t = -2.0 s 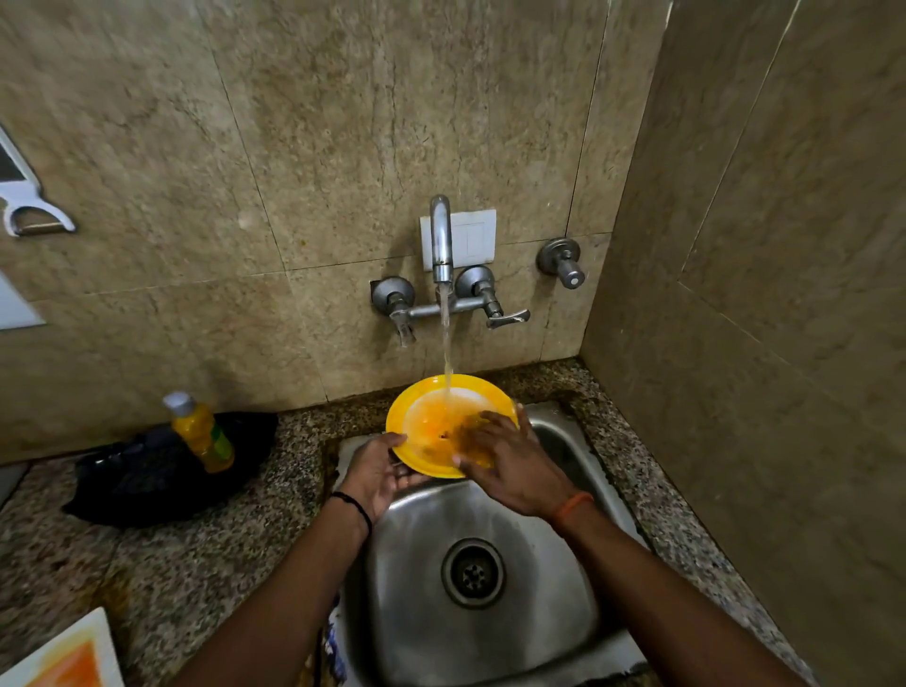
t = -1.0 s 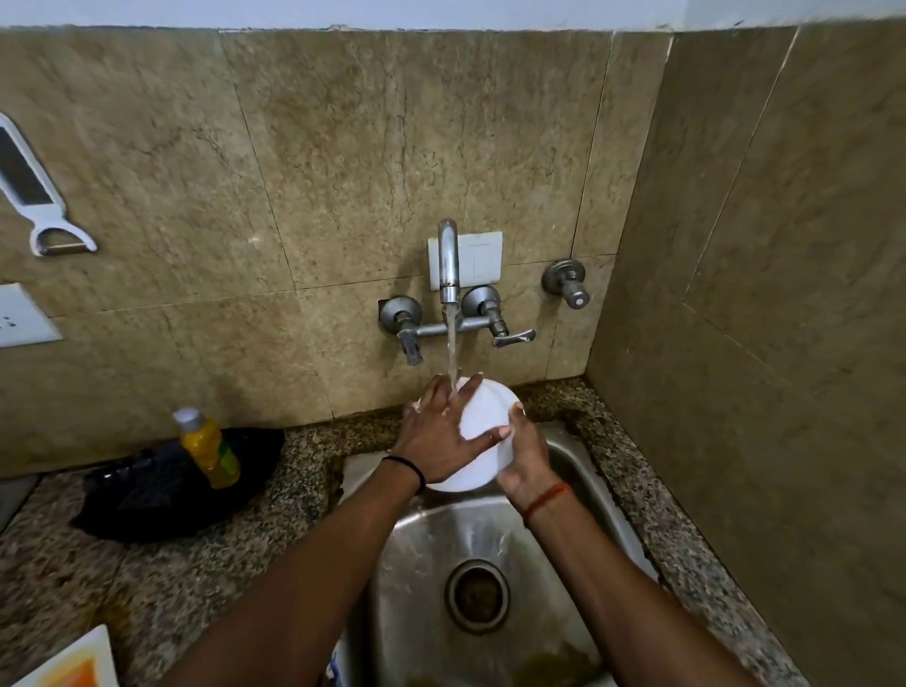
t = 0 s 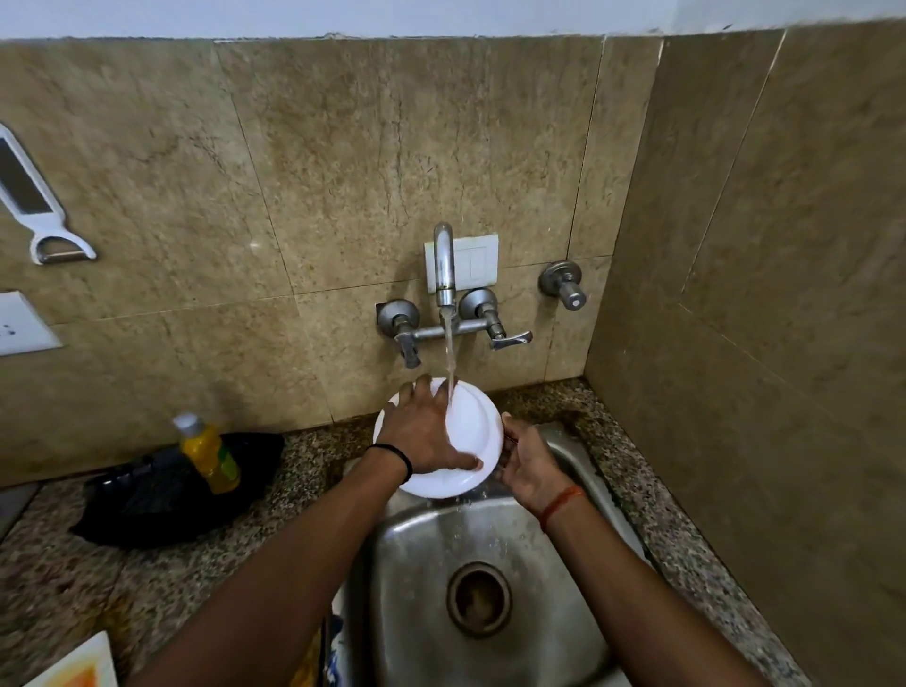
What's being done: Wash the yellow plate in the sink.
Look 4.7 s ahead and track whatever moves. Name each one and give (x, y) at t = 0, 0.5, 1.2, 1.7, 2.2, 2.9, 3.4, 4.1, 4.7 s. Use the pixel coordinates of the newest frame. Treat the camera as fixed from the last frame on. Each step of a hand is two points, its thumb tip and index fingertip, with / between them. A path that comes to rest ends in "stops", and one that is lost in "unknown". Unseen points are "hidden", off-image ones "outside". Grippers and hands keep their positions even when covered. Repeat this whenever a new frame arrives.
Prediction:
yellow-rimmed round plate: (444, 438) (453, 462) (466, 410) (454, 431) (444, 425) (448, 446) (442, 442) (440, 436) (456, 435)
left hand: (478, 464)/(451, 377) (463, 463)/(431, 413) (427, 437)/(433, 416) (412, 439)/(422, 444) (394, 441)/(408, 404) (399, 440)/(410, 444) (403, 469)/(413, 465) (387, 446)/(395, 430) (397, 433)/(410, 439)
right hand: (498, 415)/(481, 422) (466, 442)/(466, 429) (458, 438)/(453, 420) (489, 422)/(488, 420) (498, 459)/(488, 446) (506, 464)/(495, 466) (484, 416)/(485, 420) (501, 446)/(496, 438) (510, 448)/(511, 439)

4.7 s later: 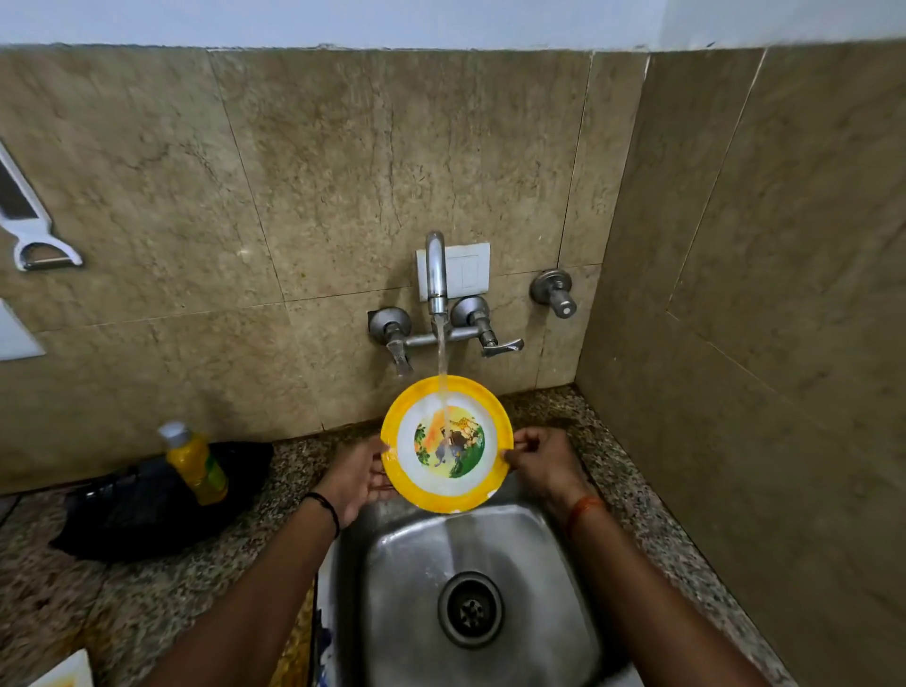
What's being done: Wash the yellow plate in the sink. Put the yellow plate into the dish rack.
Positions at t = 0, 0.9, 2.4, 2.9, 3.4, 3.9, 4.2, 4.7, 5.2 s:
yellow-rimmed round plate: (447, 443) (455, 437) (471, 425) (447, 440) (464, 425) (470, 418) (469, 414) (447, 405) (435, 423)
left hand: (388, 442)/(401, 447) (430, 408)/(437, 393) (465, 409)/(473, 394) (441, 415)/(437, 414) (448, 416)/(443, 410) (458, 406)/(447, 402) (455, 404)/(446, 404) (436, 417)/(449, 393) (355, 513)/(363, 501)
right hand: (502, 456)/(502, 447) (505, 394)/(503, 326) (490, 386)/(489, 340) (419, 335)/(426, 362) (478, 353)/(479, 359) (477, 352)/(473, 354) (485, 353)/(492, 345) (450, 384)/(451, 417) (466, 436)/(472, 379)

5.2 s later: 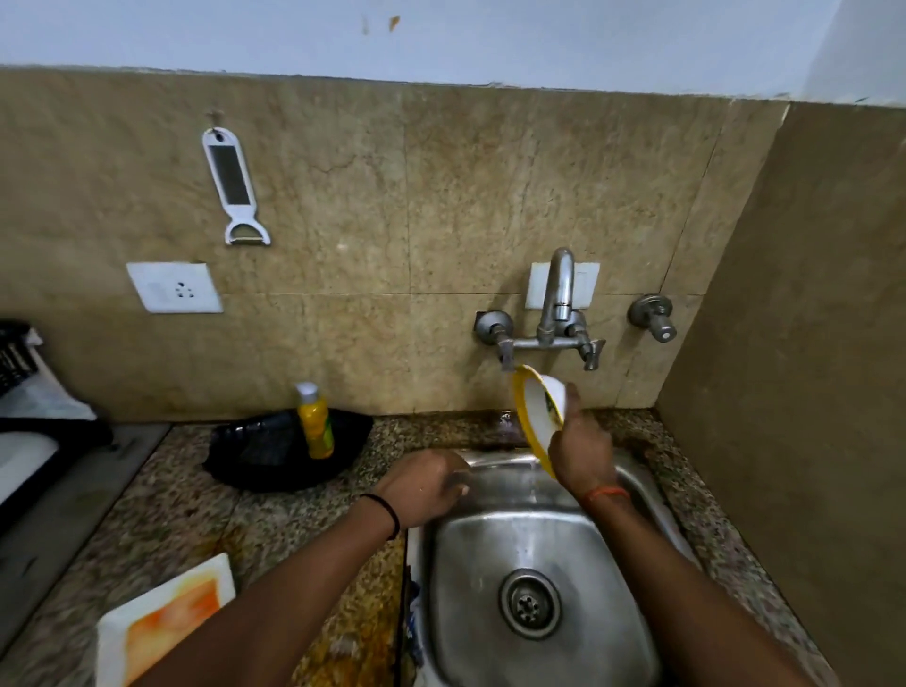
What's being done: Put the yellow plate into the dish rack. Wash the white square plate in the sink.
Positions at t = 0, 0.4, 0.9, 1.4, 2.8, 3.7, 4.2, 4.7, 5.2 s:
yellow-rimmed round plate: (541, 416) (532, 410) (301, 389) outside outside outside outside hidden hidden
white square plate: (163, 623) (163, 623) (163, 623) (163, 623) hidden (169, 634) (217, 616) (411, 550) (540, 478)
left hand: (465, 482)/(469, 474) (445, 459)/(452, 455) (257, 414)/(265, 421) outside outside (48, 595)/(44, 617) (153, 617)/(158, 610) (363, 527)/(369, 532) (494, 462)/(501, 453)
right hand: (564, 434)/(575, 384) (570, 450)/(572, 389) (361, 412)/(341, 360) outside outside (185, 587)/(214, 537) (271, 603)/(267, 593) (464, 563)/(460, 554) (620, 449)/(622, 401)

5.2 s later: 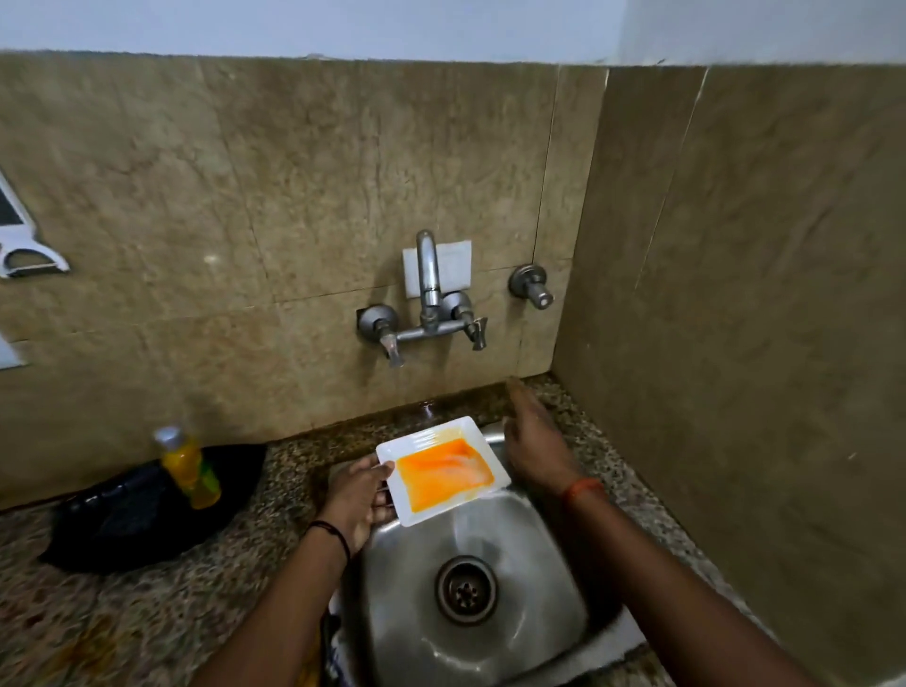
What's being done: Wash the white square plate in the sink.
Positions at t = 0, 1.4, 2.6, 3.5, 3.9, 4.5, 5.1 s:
white square plate: (443, 470) (446, 430) (457, 431) (459, 439) (455, 434) (446, 447) (442, 448)
left hand: (393, 467)/(400, 455) (401, 434)/(409, 424) (405, 447)/(412, 436) (409, 448)/(412, 437) (405, 450)/(411, 437) (395, 455)/(399, 440) (394, 455)/(394, 439)
right hand: (512, 423)/(507, 376) (453, 448)/(453, 400) (425, 481)/(423, 443) (428, 497)/(431, 451) (429, 488)/(419, 452) (438, 491)/(442, 446) (474, 459)/(470, 435)

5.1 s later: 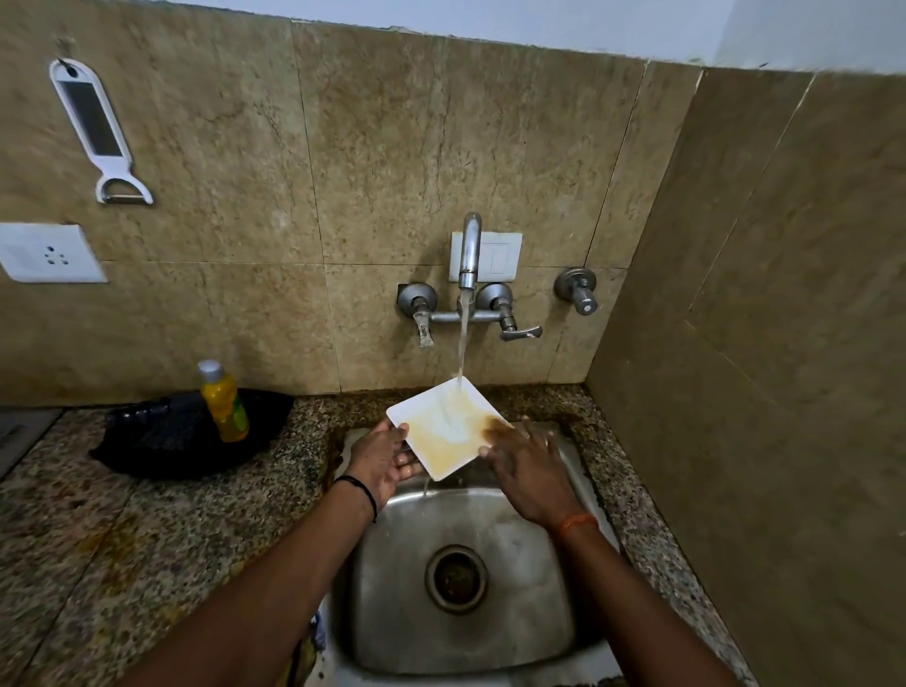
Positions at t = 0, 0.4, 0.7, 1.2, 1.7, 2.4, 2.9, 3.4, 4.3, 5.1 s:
white square plate: (449, 428) (451, 441) (449, 450) (452, 420) (449, 442) (460, 434) (456, 427) (463, 415) (458, 405) (463, 406)
left hand: (407, 428)/(411, 414) (403, 434)/(411, 423) (411, 466)/(419, 466) (402, 418)/(410, 392) (396, 434)/(411, 442) (422, 430)/(428, 429) (423, 424)/(422, 410) (471, 427)/(451, 395) (469, 442)/(484, 408) (432, 431)/(454, 389)
right hand: (483, 449)/(485, 425) (491, 448)/(483, 447) (491, 428)/(481, 436) (500, 439)/(496, 426) (491, 452)/(484, 447) (508, 451)/(484, 426) (501, 435)/(493, 425) (494, 424)/(490, 410) (491, 417)/(491, 404) (503, 394)/(502, 389)

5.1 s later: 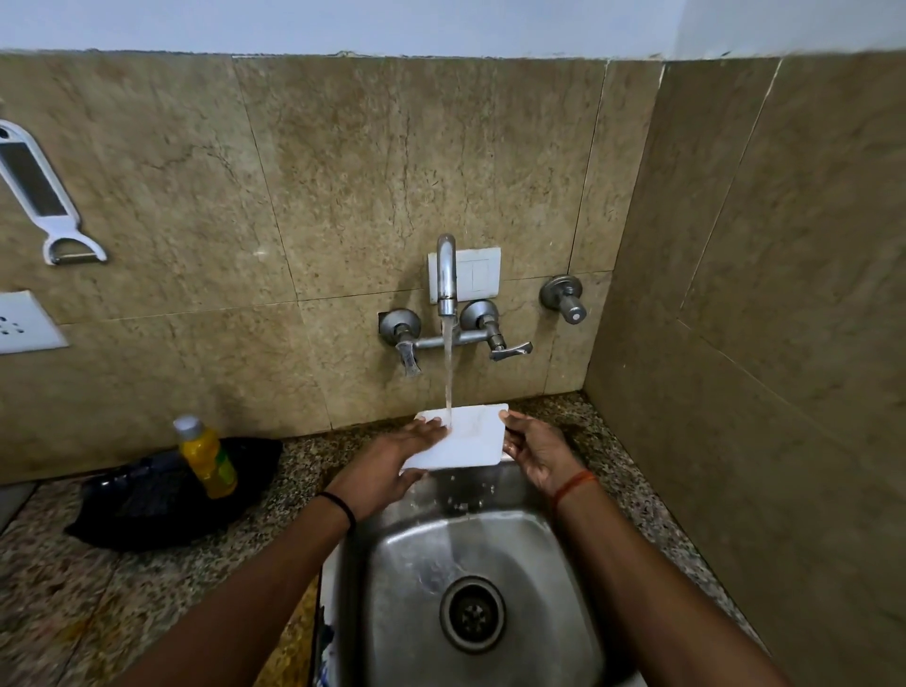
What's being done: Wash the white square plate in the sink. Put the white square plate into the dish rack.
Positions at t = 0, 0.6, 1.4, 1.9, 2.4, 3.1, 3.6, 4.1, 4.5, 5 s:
white square plate: (459, 436) (451, 438) (453, 449) (473, 443) (475, 443) (470, 433) (440, 419) (219, 459) outside outside
left hand: (428, 467)/(447, 420) (428, 456)/(437, 447) (437, 457)/(447, 449) (445, 452)/(456, 442) (467, 409)/(466, 404) (450, 399)/(453, 400) (402, 420)/(430, 383) (143, 518)/(172, 476) outside outside
right hand: (499, 418)/(497, 413) (447, 432)/(438, 424) (428, 398)/(414, 398) (422, 390)/(410, 396) (502, 358)/(498, 368) (495, 353)/(509, 345) (471, 379)/(467, 416) (268, 451)/(257, 445) outside outside

